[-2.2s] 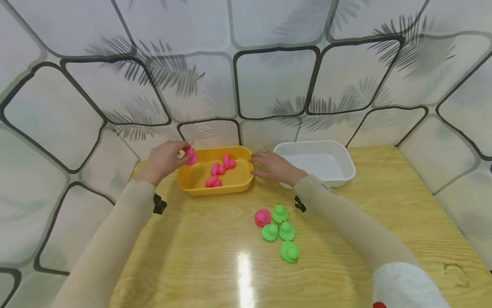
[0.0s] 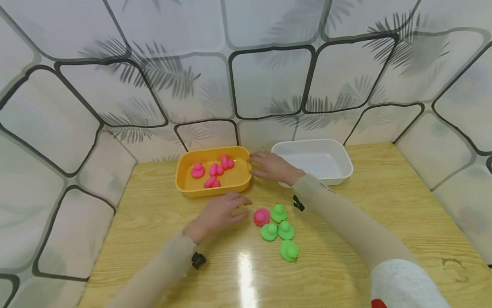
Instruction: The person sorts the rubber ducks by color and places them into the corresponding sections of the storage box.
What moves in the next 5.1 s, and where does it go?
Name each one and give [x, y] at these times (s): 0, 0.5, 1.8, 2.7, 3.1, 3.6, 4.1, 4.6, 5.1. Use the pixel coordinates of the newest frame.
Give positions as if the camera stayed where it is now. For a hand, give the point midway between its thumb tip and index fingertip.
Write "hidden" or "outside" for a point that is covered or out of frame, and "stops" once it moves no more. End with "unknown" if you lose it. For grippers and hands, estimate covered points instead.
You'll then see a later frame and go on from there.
pink rubber duck: [261, 217] [262, 217] [256, 215] [227, 193] [207, 175] [196, 167] [194, 168] [190, 187] [190, 187]
left hand: [249, 210] [261, 216] [257, 216] [227, 194] [210, 175] [195, 166] [194, 168] [196, 171] [200, 176]

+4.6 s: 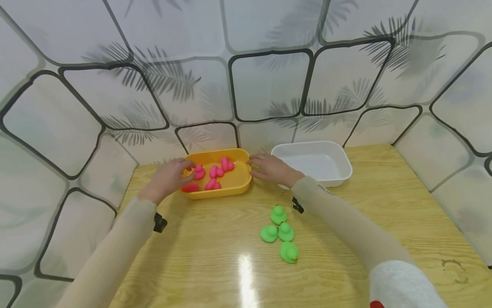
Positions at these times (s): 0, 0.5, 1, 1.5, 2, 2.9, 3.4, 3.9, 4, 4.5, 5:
left hand: [196, 173] [200, 178] [203, 181] [209, 182] [224, 182] [258, 177] [271, 173] [277, 168] stops
right hand: [249, 168] [249, 169] [249, 169] [249, 168] [255, 165] [276, 184] [285, 200] [287, 218] [286, 220] [285, 229] [284, 230]

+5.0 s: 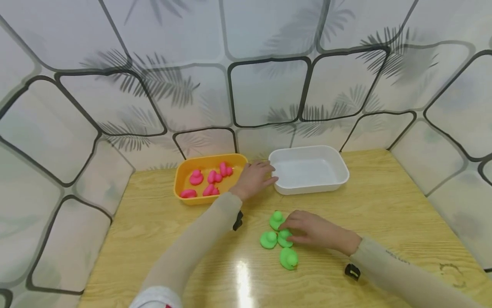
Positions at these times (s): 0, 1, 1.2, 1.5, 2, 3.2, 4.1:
green rubber duck: [284, 238] [292, 225] [297, 212] [304, 197] [311, 177] [314, 156] [323, 171]
right hand: [283, 235] [291, 221] [296, 209] [304, 192] [311, 173] [314, 153] [318, 152]

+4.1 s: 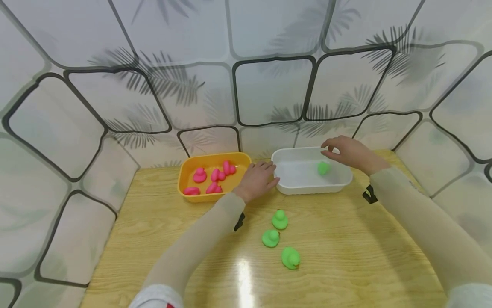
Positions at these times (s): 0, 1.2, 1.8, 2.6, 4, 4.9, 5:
green rubber duck: [280, 220] [280, 220] [280, 220] [291, 223] [315, 178] [321, 152] [321, 152]
right hand: [321, 152] [295, 200] [280, 215] [293, 219] [317, 176] [323, 150] [323, 150]

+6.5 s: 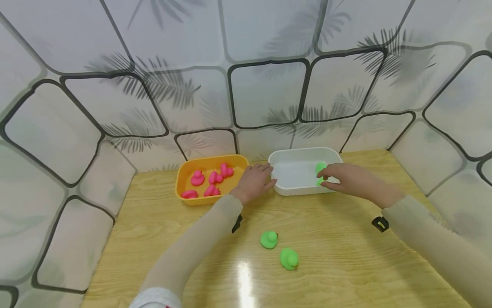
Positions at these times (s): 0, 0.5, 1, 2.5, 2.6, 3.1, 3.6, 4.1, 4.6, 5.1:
green rubber duck: [289, 259] [289, 259] [289, 259] [290, 258] [291, 256] [297, 241] [306, 208] [313, 181] [309, 168] [314, 154]
right hand: [320, 183] [308, 206] [295, 236] [289, 262] [290, 260] [296, 243] [307, 212] [313, 184] [310, 170] [312, 156]

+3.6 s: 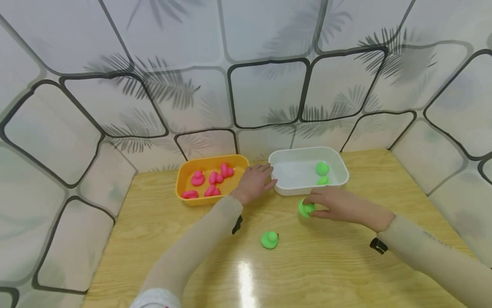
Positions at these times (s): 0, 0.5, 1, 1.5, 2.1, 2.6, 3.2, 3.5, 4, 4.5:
green rubber duck: [307, 208] [313, 181] [310, 168] [314, 154] [314, 151] [309, 181] stops
right hand: [308, 212] [314, 184] [310, 170] [313, 156] [313, 153] [314, 160] [310, 180] [303, 194] [287, 223] [273, 237]

